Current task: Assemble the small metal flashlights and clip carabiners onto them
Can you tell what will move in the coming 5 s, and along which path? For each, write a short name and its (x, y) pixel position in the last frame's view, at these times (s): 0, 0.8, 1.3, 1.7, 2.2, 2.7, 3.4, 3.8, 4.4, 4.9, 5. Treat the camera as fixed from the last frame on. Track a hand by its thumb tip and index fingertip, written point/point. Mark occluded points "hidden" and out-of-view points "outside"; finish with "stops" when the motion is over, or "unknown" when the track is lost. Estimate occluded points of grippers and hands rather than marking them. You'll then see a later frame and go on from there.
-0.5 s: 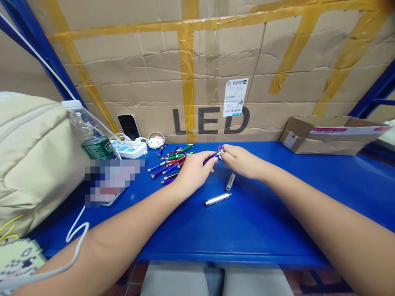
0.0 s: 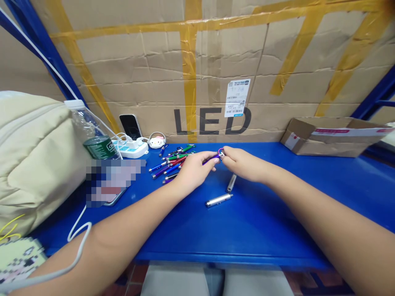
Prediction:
purple flashlight: (211, 158) (191, 149) (198, 153) (204, 157) stops
magenta carabiner: (222, 152) (197, 147) (205, 152) (211, 155) stops
silver flashlight: (219, 200) (219, 200) (219, 200) (218, 192) (221, 182) (215, 174) (207, 163) (209, 164) (208, 164) (205, 162) (204, 162)
silver carabiner: hidden (253, 170) (253, 169) (252, 170) (261, 171) (245, 169) (218, 166) (218, 156) (214, 160) (214, 157) (214, 156)
left hand: (218, 160)/(222, 156) (194, 151)/(199, 146) (214, 163)/(216, 164) (226, 195)/(218, 193) (225, 183)/(219, 183) (219, 162)/(218, 172) (214, 164)/(208, 171) (216, 168)/(214, 172) (218, 171)/(216, 170) (212, 156)/(209, 163) (211, 154)/(208, 162)
right hand: (221, 155)/(225, 162) (236, 151)/(239, 154) (253, 166)/(259, 169) (249, 173)/(256, 174) (254, 170)/(259, 174) (224, 165)/(224, 165) (218, 171)/(222, 175) (219, 163)/(222, 168) (215, 166)/(217, 171) (214, 162)/(216, 166) (215, 162)/(217, 163)

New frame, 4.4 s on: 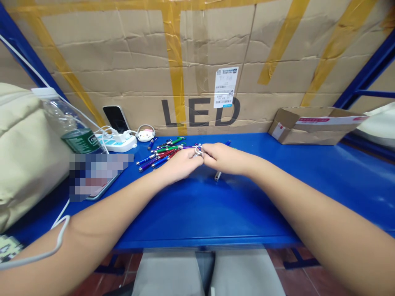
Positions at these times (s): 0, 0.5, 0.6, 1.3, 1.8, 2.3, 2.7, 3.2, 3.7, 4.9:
silver flashlight: (194, 155) (190, 153) (189, 152) hidden hidden hidden (189, 161) stops
silver flashlight: (218, 174) (218, 174) (218, 174) (218, 174) (218, 174) (218, 174) (219, 169) (205, 147) (205, 145) (206, 171)
silver carabiner: hidden hidden hidden (227, 153) (224, 151) (224, 141) (224, 132) (215, 139) (216, 139) hidden
left hand: (203, 161)/(202, 160) (197, 146)/(194, 153) (196, 145)/(194, 152) (186, 146)/(188, 142) (211, 164)/(210, 163) (206, 149)/(201, 162) (218, 170)/(215, 172) (203, 151)/(201, 150) (203, 149)/(200, 149) (208, 162)/(205, 148)
right hand: (201, 156)/(203, 162) (201, 153)/(203, 156) (201, 152)/(204, 154) (229, 155)/(234, 155) (230, 159)/(232, 160) (206, 158)/(210, 161) (222, 139)/(227, 143) (217, 146)/(225, 153) (217, 141)/(226, 153) (214, 146)/(216, 148)

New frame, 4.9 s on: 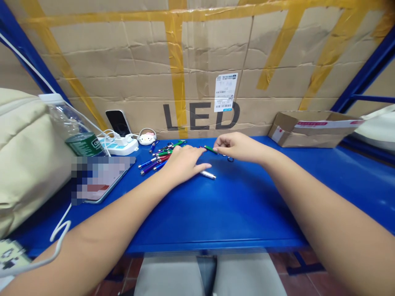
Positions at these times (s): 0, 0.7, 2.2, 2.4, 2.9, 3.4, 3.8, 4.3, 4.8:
silver flashlight: (207, 174) (194, 191) (211, 154) (207, 143) (208, 147) (207, 144) (200, 144) (201, 145) (204, 146)
silver carabiner: hidden (227, 154) (212, 145) (205, 152) (202, 155) (200, 157) (212, 140) stops
left hand: (209, 165)/(206, 152) (208, 178)/(210, 175) (202, 157)/(203, 157) (199, 146)/(199, 147) (203, 152)/(200, 151) (202, 149)/(200, 148) (195, 147)/(193, 150) (197, 149)/(193, 152) (199, 150)/(198, 153)
right hand: (216, 150)/(217, 152) (229, 152)/(226, 154) (217, 152)/(215, 151) (209, 158)/(209, 159) (198, 160)/(206, 168) (196, 164)/(204, 169) (208, 145)/(215, 150) (210, 143)/(217, 148) (212, 143)/(217, 147)

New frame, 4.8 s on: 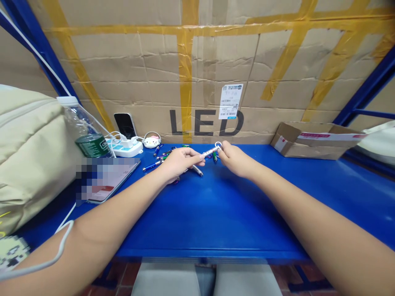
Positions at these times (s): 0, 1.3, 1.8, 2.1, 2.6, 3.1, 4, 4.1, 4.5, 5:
silver flashlight: (209, 152) (184, 155) (191, 157) hidden hidden hidden hidden hidden hidden hidden
silver carabiner: (218, 146) (192, 155) hidden hidden hidden hidden hidden hidden hidden hidden
green flashlight: (215, 157) (215, 157) (216, 155) (209, 151) (205, 151) (203, 158) (203, 164) (203, 164) (203, 160) (195, 158)
blue flashlight: hidden (220, 143) (209, 163) stops
green carabiner: hidden hidden hidden hidden (240, 159) (213, 157) hidden hidden hidden (204, 156)
left hand: (204, 156)/(202, 158) (183, 155)/(187, 153) (183, 153)/(187, 151) (203, 158)/(203, 142) (203, 157)/(203, 158) (210, 162)/(206, 160) (194, 163)/(198, 157) (194, 162)/(198, 157) (194, 160)/(197, 155) (203, 163)/(186, 157)
right hand: (217, 150)/(222, 154) (223, 149)/(221, 146) (215, 158)/(218, 156) (217, 152)/(214, 151) (241, 161)/(249, 164) (212, 167)/(214, 169) (198, 171)/(195, 172) (197, 173)/(195, 172) (198, 173)/(197, 171) (207, 165)/(213, 170)

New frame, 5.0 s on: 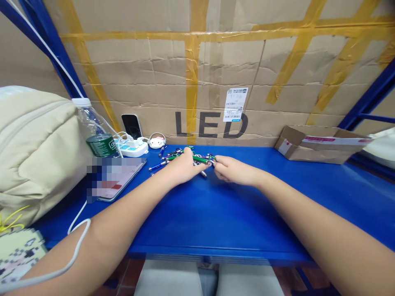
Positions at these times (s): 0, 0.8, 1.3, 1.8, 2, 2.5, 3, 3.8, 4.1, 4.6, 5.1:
silver flashlight: (202, 173) (202, 173) (202, 173) (202, 173) (202, 173) (202, 173) (196, 168) hidden hidden hidden hidden
green flashlight: (201, 160) (208, 155) (207, 159) (207, 158) (207, 160) (180, 145) (187, 151) hidden hidden hidden hidden
green carabiner: (211, 157) (208, 162) (216, 155) (217, 153) (217, 154) (186, 143) hidden hidden hidden hidden hidden
black flashlight with carabiner: hidden hidden hidden hidden hidden hidden hidden hidden (196, 143) (195, 169) hidden
pile of colored flashlights: (168, 160) (168, 160) (168, 160) (168, 160) (168, 160) (168, 160) (181, 170) (186, 168) (184, 168) (180, 166) (176, 166)
left hand: (209, 165)/(192, 158) (194, 157)/(192, 157) (204, 162)/(194, 165) (204, 162)/(193, 166) (202, 163)/(193, 167) (183, 148)/(174, 155) (183, 158)/(180, 156) (189, 161)/(187, 162) (190, 146)/(189, 145) (179, 157)/(179, 153) (173, 156)/(173, 158)
right hand: (213, 166)/(219, 172) (207, 167)/(214, 175) (214, 159)/(222, 169) (216, 158)/(223, 168) (215, 159)/(221, 169) (218, 158)/(220, 161) (200, 182)/(193, 172) (207, 171)/(209, 160) (209, 169)/(211, 157) (199, 179)/(193, 161) (193, 173)/(192, 161)

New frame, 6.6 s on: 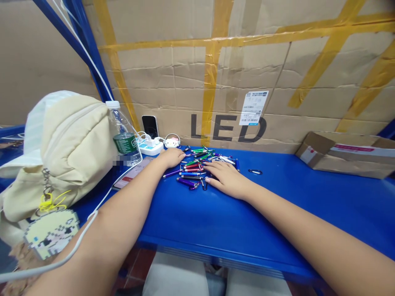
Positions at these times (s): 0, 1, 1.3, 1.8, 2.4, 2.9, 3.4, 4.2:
black carabiner: (255, 172) (253, 169) (253, 168) (241, 159) (233, 158) (230, 158) stops
black flashlight: hidden hidden (217, 153) (210, 157) (212, 158) (214, 159) (216, 161) (217, 158)
pile of colored flashlights: (196, 167) (209, 171) stops
left hand: (187, 153)/(185, 155) (197, 150)/(197, 148) (213, 157)/(217, 154) (222, 157)/(217, 164) (228, 166)/(223, 170) (223, 161)/(220, 163) (222, 160)/(216, 166) (216, 152)/(215, 162)
right hand: (205, 178)/(202, 167) (249, 168)/(249, 165) (253, 170)/(252, 173) (237, 164)/(234, 161) (227, 161)/(224, 146) (225, 161)/(225, 162) (223, 165)/(221, 164) (225, 162)/(230, 169)

